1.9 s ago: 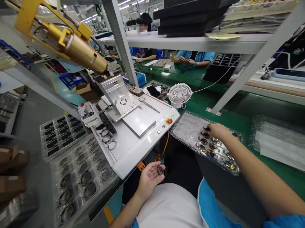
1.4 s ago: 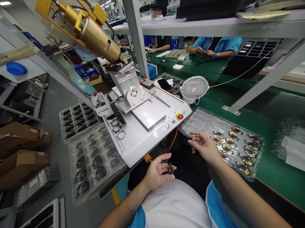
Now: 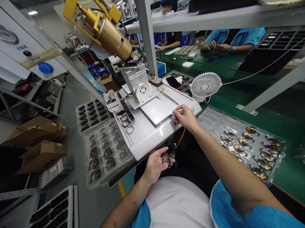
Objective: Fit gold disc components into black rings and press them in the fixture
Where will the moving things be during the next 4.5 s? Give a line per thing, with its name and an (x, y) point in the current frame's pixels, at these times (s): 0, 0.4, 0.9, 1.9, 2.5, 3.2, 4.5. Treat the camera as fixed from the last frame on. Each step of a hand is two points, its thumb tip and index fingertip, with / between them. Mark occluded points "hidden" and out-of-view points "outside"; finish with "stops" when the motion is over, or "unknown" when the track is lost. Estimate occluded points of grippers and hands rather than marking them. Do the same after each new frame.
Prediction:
black ring: (166, 161) (167, 166) (175, 169) (164, 158) (165, 161) (164, 159) (162, 155)
gold disc component: (171, 149) (163, 149) (170, 144) (172, 153) (165, 161) (164, 159) (162, 155)
left hand: (167, 165)/(167, 148) (173, 175)/(163, 149) (179, 177)/(175, 153) (168, 168)/(164, 151) (168, 173)/(162, 153) (168, 170)/(160, 152) (167, 162)/(159, 144)
right hand: (171, 111)/(175, 112) (172, 133)/(175, 135) (171, 144)/(171, 142) (170, 154)/(175, 156) (164, 162)/(172, 158) (160, 160)/(169, 159) (161, 156)/(170, 158)

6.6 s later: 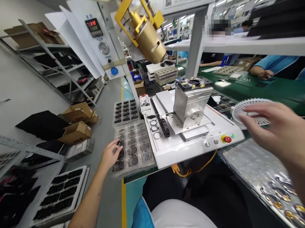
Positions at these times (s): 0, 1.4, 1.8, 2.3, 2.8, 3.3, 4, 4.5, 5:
black ring: (193, 83) (239, 149) (227, 149) (232, 153) (202, 179) (198, 184) (202, 190) (202, 198) (197, 184)
gold disc component: (292, 184) (292, 184) (292, 184) (292, 184) (292, 184) (288, 179) (245, 172) (209, 177) (203, 169)
black ring: (119, 154) (205, 77) (204, 79) (224, 73) (224, 73) (224, 73) hidden hidden hidden
left hand: (122, 146)/(120, 151) (204, 96)/(195, 82) (205, 97)/(196, 81) (201, 168)/(201, 160) (203, 186)/(200, 170) (202, 193)/(198, 177) (208, 206)/(204, 179) (203, 210)/(203, 176) (198, 191)/(199, 169)
right hand: (233, 109)/(232, 106) (233, 150)/(233, 140) (222, 150)/(229, 135) (222, 156)/(223, 143) (211, 184)/(212, 167) (298, 187)/(288, 184) (242, 173)/(244, 163) (210, 179)/(206, 178) (211, 139)/(215, 141)

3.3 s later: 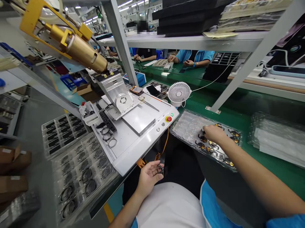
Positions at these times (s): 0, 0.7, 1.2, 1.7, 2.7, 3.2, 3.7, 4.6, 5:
black ring: (160, 170) (162, 174) (161, 181) (156, 172) (165, 182) (164, 182) (152, 173) stops
gold disc component: (203, 131) (182, 141) (160, 160) (155, 157) (159, 155) (160, 159) (155, 171) stops
left hand: (163, 176)/(159, 163) (167, 185)/(163, 163) (162, 192)/(161, 161) (155, 180)/(157, 157) (172, 196)/(164, 165) (172, 196)/(167, 168) (155, 185)/(151, 166) (160, 188)/(150, 167) (159, 183)/(150, 168)
right hand: (208, 133)/(205, 134) (181, 142)/(182, 134) (165, 160)/(162, 161) (157, 127)/(160, 128) (160, 155)/(158, 154) (159, 162)/(161, 159) (154, 172)/(160, 171) (151, 175)/(159, 167) (151, 174)/(160, 172)

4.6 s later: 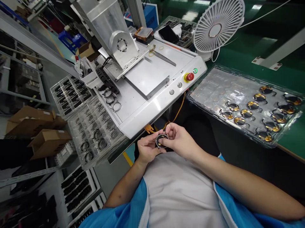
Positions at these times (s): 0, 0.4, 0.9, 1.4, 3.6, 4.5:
black ring: (162, 141) (162, 139) (152, 130) (159, 133) hidden hidden
gold disc component: (162, 141) (162, 139) (152, 130) (159, 133) hidden hidden
black ring: hidden hidden hidden hidden (103, 146) outside
left hand: (167, 153)/(157, 134) (167, 149)/(157, 134) (156, 138)/(150, 127) (164, 140)/(147, 121) (95, 141)/(99, 145) outside
right hand: (158, 141)/(167, 134) (157, 140)/(169, 138) (158, 93)/(168, 99) (156, 117)/(166, 119) (186, 43)/(186, 36) outside

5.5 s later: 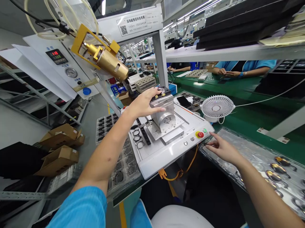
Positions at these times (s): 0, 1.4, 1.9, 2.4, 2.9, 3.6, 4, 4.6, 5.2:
black ring: (213, 143) (185, 185) (186, 189) (186, 205) (175, 195) (180, 201) (184, 197) (183, 199) (174, 188)
gold disc component: hidden (248, 171) (253, 170) (186, 176) (178, 174) (174, 169) (183, 169) (186, 176) (176, 186)
black ring: (160, 94) (149, 85) (149, 85) hidden hidden hidden hidden hidden hidden
left hand: (164, 110)/(162, 93) (187, 191)/(185, 178) (189, 196)/(186, 183) (189, 226)/(188, 181) (173, 204)/(179, 177) (187, 215)/(173, 171) (191, 218)/(183, 176) (188, 214)/(183, 177) (179, 204)/(173, 177)
right hand: (205, 144)/(207, 133) (237, 170)/(237, 165) (252, 169)/(250, 165) (189, 179)/(186, 168) (184, 169)/(186, 173) (175, 170)/(175, 164) (183, 168)/(181, 169) (183, 175)/(187, 178) (175, 189)/(184, 186)

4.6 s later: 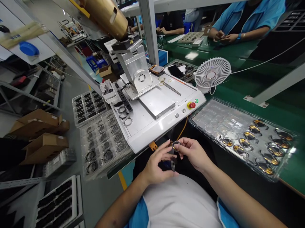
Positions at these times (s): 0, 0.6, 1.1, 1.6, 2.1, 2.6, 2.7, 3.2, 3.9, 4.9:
black ring: (173, 165) (164, 158) (166, 158) (165, 157) (159, 148) (164, 154) (163, 153) (164, 152) (164, 152) outside
gold disc component: (175, 146) (166, 156) (167, 158) (166, 157) (159, 148) (164, 154) (163, 153) (164, 152) (164, 152) outside
left hand: (177, 176)/(172, 148) (168, 170)/(162, 148) (169, 170)/(163, 149) (168, 168)/(161, 150) (161, 155)/(156, 142) (170, 163)/(162, 145) (169, 161)/(158, 142) (168, 160)/(159, 141) (168, 159)/(160, 141) (170, 158)/(169, 146)
right hand: (173, 146)/(176, 148) (165, 159)/(173, 155) (165, 159)/(172, 151) (160, 158)/(169, 157) (158, 139)/(166, 137) (170, 109)/(177, 114) (167, 127)/(174, 131) (163, 152)/(170, 154) (163, 153)/(170, 155) (243, 143)/(245, 147)

